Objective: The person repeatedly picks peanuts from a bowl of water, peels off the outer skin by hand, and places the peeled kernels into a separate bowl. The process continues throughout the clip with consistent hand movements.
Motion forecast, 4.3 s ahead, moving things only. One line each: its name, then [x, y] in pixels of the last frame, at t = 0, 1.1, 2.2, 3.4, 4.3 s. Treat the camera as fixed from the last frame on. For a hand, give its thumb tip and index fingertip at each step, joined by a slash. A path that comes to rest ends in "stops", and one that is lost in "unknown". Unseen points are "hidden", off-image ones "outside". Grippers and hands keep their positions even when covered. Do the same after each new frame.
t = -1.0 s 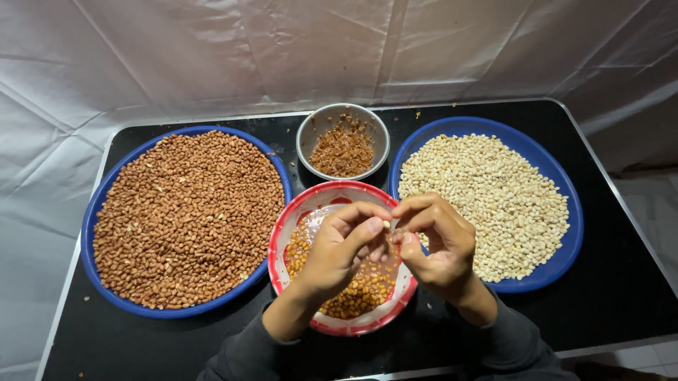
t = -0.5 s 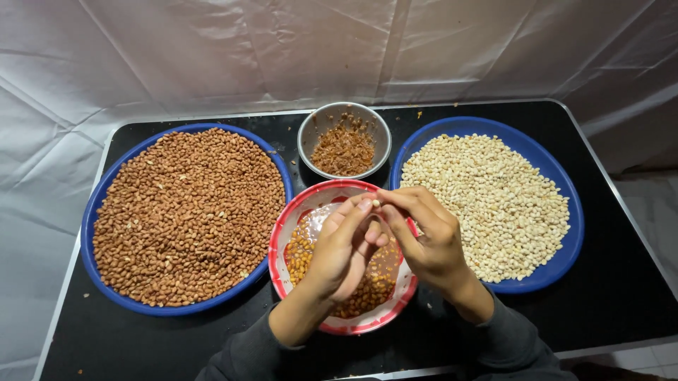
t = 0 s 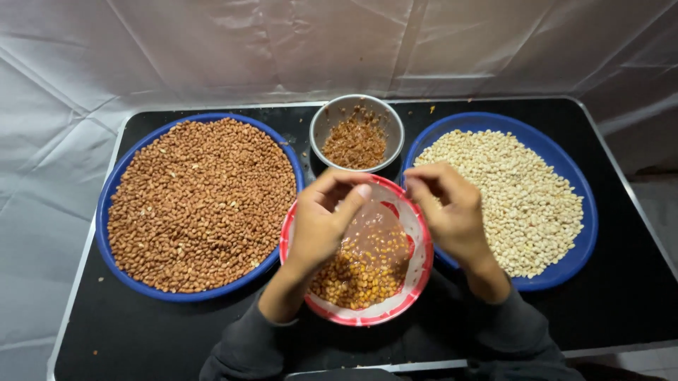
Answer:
left hand: [372, 187]/[371, 173] [337, 189]/[343, 178] [323, 178]/[330, 169] [318, 167]/[324, 160] [316, 169]/[322, 161]
right hand: [410, 180]/[406, 171] [379, 209]/[372, 198] [367, 169]/[368, 162] stops

